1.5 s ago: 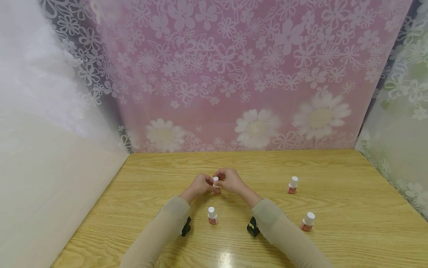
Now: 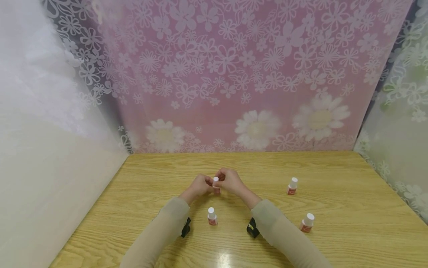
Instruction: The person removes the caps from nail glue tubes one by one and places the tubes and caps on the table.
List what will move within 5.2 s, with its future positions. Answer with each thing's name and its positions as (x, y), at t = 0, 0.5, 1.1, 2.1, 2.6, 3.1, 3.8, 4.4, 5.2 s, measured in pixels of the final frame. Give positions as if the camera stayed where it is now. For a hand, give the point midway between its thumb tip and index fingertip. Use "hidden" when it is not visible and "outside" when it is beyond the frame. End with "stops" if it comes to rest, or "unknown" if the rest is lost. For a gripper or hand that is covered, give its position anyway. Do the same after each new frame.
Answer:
white nail glue cap with brush: (216, 180) (216, 179) (216, 176) (216, 171) (216, 171) (217, 171) (217, 172) (219, 171) (226, 168)
right hand: (219, 181) (219, 179) (219, 175) (219, 171) (219, 172) (220, 172) (220, 172) (222, 170) (230, 165)

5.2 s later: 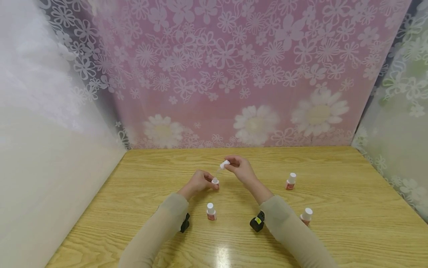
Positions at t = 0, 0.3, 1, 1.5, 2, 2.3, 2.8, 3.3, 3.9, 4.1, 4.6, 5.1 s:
white nail glue cap with brush: (225, 164) (226, 164) (226, 164) (226, 164) (226, 164) (226, 164) (226, 164) (225, 166) (225, 172) (224, 175) (223, 178) (223, 181)
right hand: (229, 161) (230, 161) (231, 164) (232, 167) (231, 165) (230, 163) (230, 163) (229, 167) (228, 172) (228, 175) (228, 179) (227, 182)

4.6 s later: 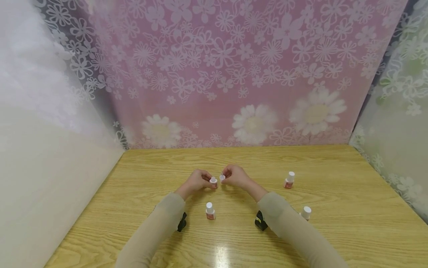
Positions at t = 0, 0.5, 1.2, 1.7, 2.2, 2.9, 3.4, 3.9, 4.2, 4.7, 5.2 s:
left hand: (220, 183) (219, 183) (220, 183) (220, 183) (217, 180) (215, 173) (221, 173) (239, 174) (247, 173) (266, 175) (277, 172)
right hand: (226, 179) (226, 181) (226, 183) (226, 183) (226, 180) (233, 170) (245, 170) (267, 169) (279, 168) (293, 167) (295, 166)

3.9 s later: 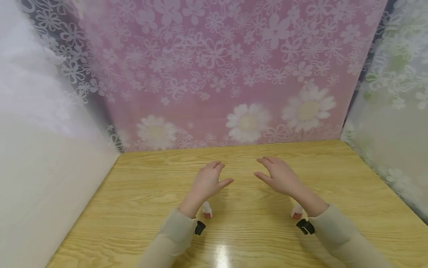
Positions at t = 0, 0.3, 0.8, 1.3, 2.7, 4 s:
left hand: (233, 172) (241, 171) (260, 172) (270, 169) (285, 173) (289, 180)
right hand: (260, 166) (272, 164) (285, 164) (288, 162) (288, 169) (287, 172)

